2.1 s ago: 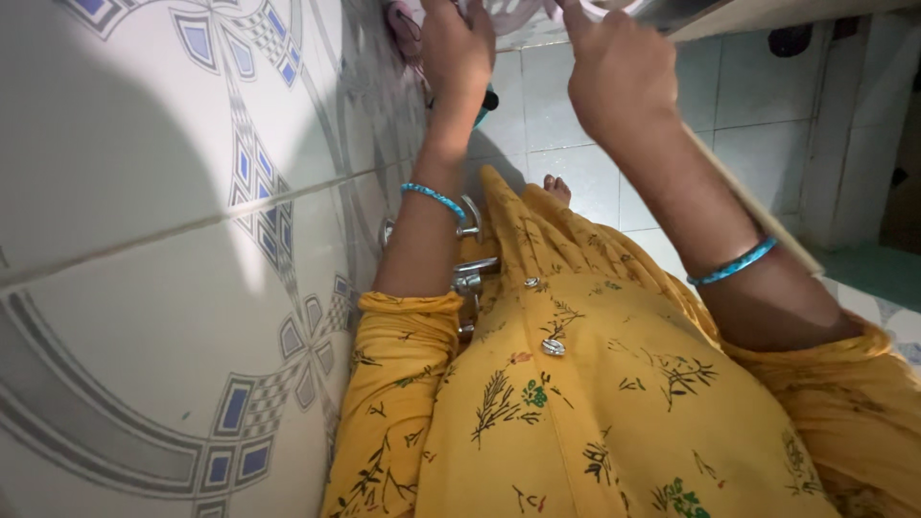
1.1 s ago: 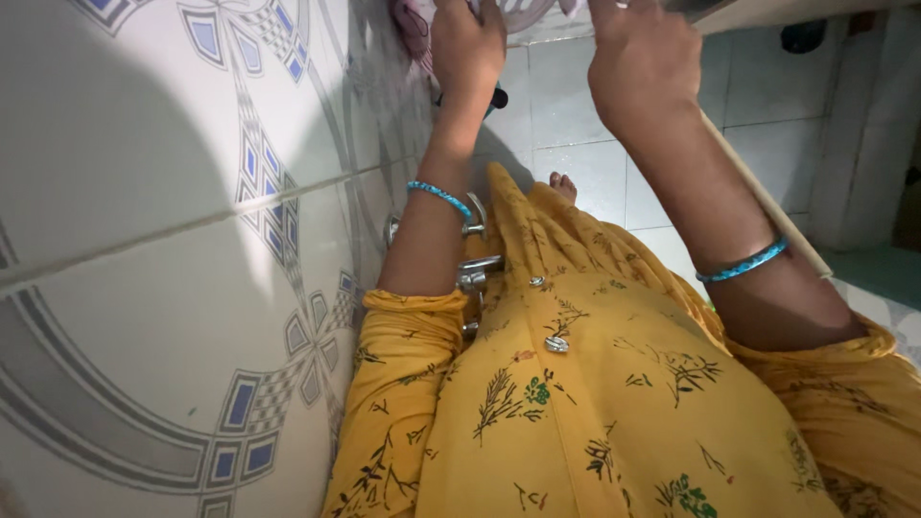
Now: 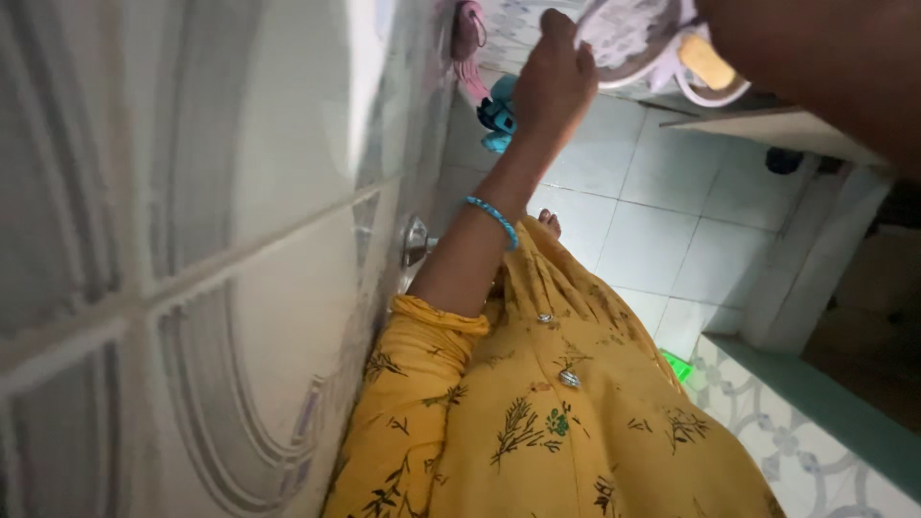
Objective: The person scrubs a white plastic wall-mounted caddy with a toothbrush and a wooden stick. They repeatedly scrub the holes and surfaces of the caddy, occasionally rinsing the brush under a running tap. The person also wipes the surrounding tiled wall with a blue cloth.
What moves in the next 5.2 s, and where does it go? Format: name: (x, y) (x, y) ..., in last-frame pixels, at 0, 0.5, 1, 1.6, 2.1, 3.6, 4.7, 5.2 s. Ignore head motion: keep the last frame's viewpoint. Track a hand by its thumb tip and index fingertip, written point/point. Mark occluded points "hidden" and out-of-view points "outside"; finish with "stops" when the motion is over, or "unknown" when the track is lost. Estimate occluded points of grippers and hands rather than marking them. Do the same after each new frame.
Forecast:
long wooden stick: (764, 104) (673, 48) (683, 26) (702, 8) (686, 42) (650, 72) (671, 55) (674, 56)
left hand: (587, 43)/(567, 24) (600, 43)/(580, 18) (595, 36)/(575, 13) (589, 36)/(573, 11) (595, 37)/(577, 10) (599, 20)/(577, 17) (587, 23)/(576, 27) (589, 41)/(570, 30)
right hand: (731, 70)/(695, 50) (716, 59)/(680, 33) (708, 61)/(673, 29) (715, 56)/(679, 15) (728, 67)/(693, 16) (707, 96)/(670, 69) (735, 83)/(698, 56) (729, 70)/(697, 57)

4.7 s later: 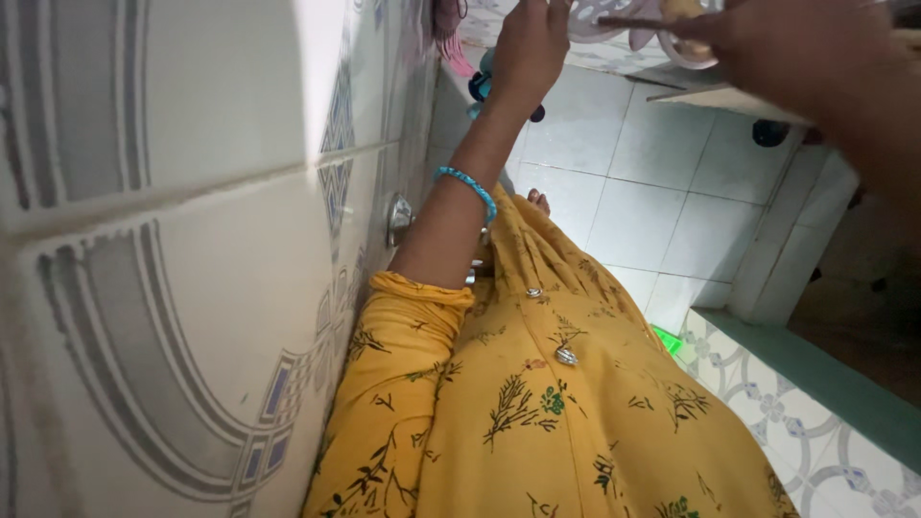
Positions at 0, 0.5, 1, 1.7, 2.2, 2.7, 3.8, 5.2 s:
long wooden stick: (651, 24) (653, 25) (656, 74) outside outside (664, 10) (895, 92) (768, 207)
blue cloth with black piece: (481, 86) (479, 88) (465, 77) (490, 81) (480, 78) (500, 102) (552, 116) (543, 109)
left hand: outside (566, 14)/(547, 3) outside (581, 4)/outside (566, 10)/outside (580, 25)/(550, 3) (584, 28)/(555, 5) (577, 17)/outside
right hand: (717, 51)/(678, 24) (710, 37)/(677, 25) (707, 57)/(669, 55) (695, 19)/(663, 16) (708, 31)/(682, 24) (709, 19)/(692, 11) (732, 74)/(740, 58) (691, 96)/(671, 56)

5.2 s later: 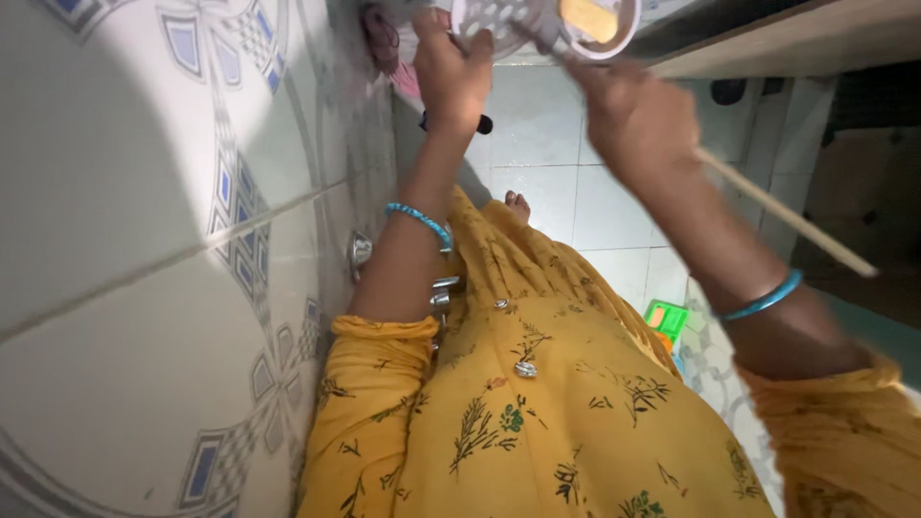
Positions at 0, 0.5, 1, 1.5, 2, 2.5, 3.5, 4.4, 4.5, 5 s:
long wooden stick: (712, 163) (516, 5) (516, 9) (519, 12) (525, 27) (531, 42) (565, 64) (667, 203) (663, 193) (693, 158)
blue cloth with black piece: (481, 124) (407, 115) (419, 114) (419, 116) (422, 112) (420, 114) (511, 115) (508, 113) (510, 110) (496, 103)
left hand: (485, 32)/(448, 19) (468, 25)/(428, 13) (474, 29)/(434, 13) (478, 26)/(439, 10) (485, 28)/(443, 12) (483, 30)/(444, 16) (493, 18)/(522, 25) (497, 18)/(522, 26) (499, 19)/(519, 24) (492, 15)/(513, 23)
right hand: (607, 78)/(576, 46) (561, 0)/outside (561, 8)/(538, 8) (562, 10)/(542, 10) (563, 15)/(543, 12) (588, 39)/(569, 33) (586, 108)/(576, 75) (594, 115)/(580, 84) (594, 115)/(580, 82) (607, 95)/(583, 70)

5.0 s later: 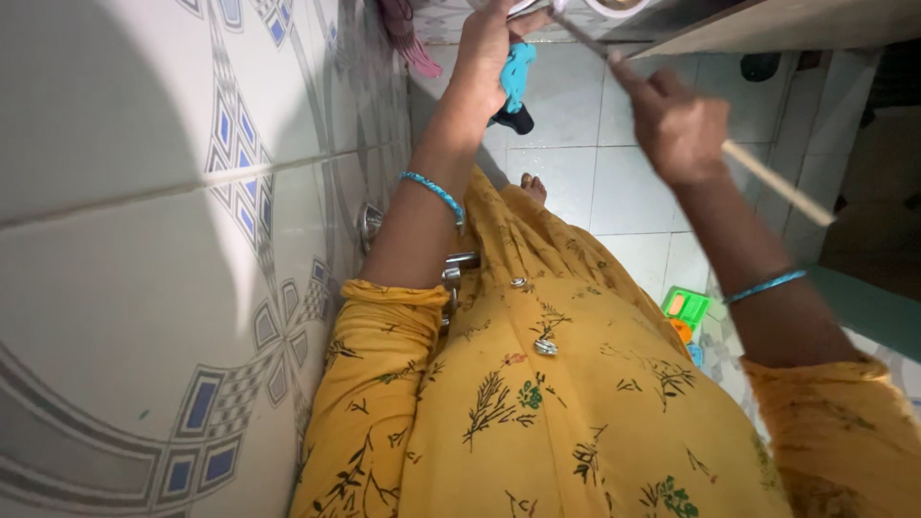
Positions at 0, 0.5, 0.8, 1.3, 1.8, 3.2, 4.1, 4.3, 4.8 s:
long wooden stick: (731, 148) (803, 47) (844, 19) (593, 13) (764, 77) outside (698, 97) (710, 78) (694, 99)
blue cloth with black piece: (517, 83) (517, 91) (514, 83) (512, 90) (497, 86) (498, 73) (505, 73) stops
right hand: (640, 76)/(615, 49) (666, 27)/(623, 17) (682, 24)/outside (653, 30)/(632, 0) (640, 43)/(603, 27) (615, 55)/(614, 10) (614, 21)/outside (625, 10)/outside (606, 27)/outside

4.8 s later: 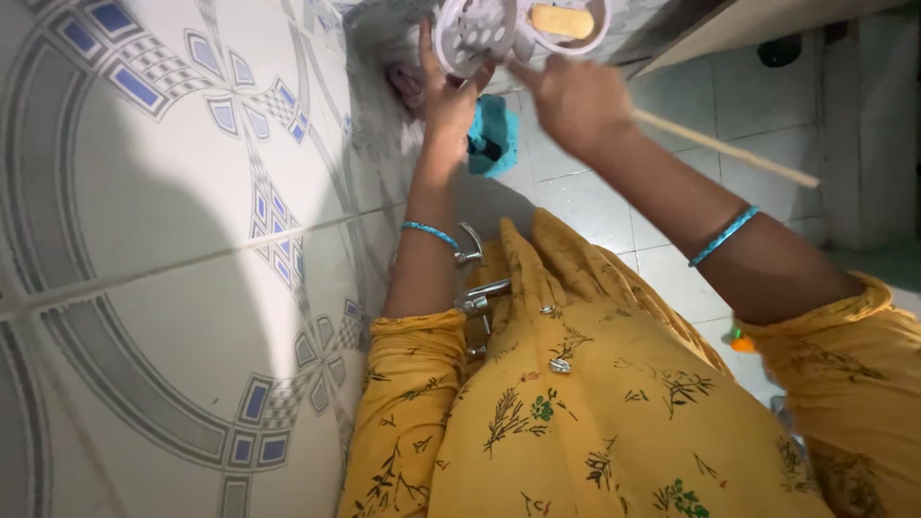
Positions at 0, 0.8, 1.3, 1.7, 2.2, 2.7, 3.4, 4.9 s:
long wooden stick: (648, 119) (478, 41) (642, 142) (634, 138) (657, 86) (656, 94) (696, 53) (681, 24)
blue cloth with black piece: (492, 137) (484, 132) (472, 131) (476, 132) (470, 131) (478, 130) (476, 127) (485, 123)
left hand: (488, 71)/(431, 26) (486, 70)/(437, 14) (485, 71)/(435, 13) (482, 75)/(434, 18) (483, 73)/(438, 10) (482, 76)/(436, 16) (481, 77)/(440, 13) (491, 65)/(453, 10)
right hand: (549, 85)/(514, 56) (528, 84)/(498, 46) (528, 65)/(507, 31) (535, 71)/(510, 30) (529, 78)/(505, 61) (520, 71)/(507, 56) (556, 78)/(536, 68) (551, 50)/(526, 41)

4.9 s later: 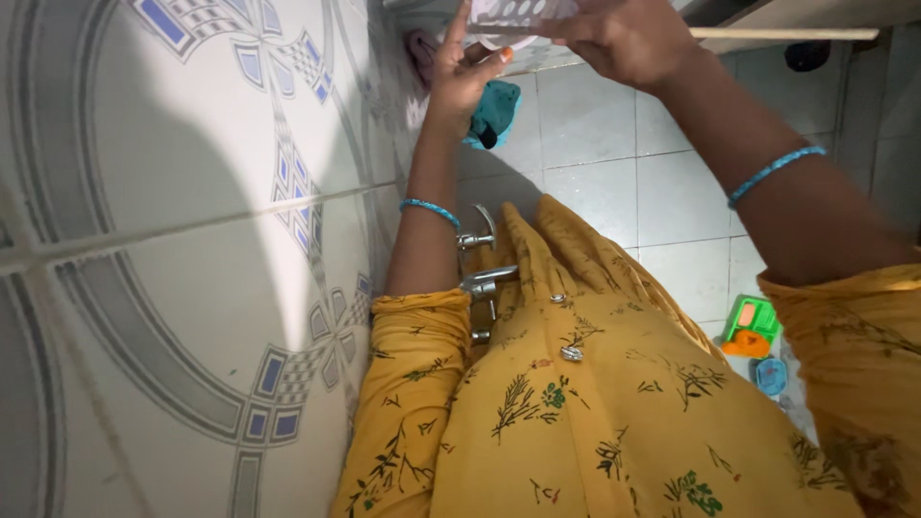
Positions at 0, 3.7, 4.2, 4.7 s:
long wooden stick: (699, 33) hidden (685, 79) (688, 90)

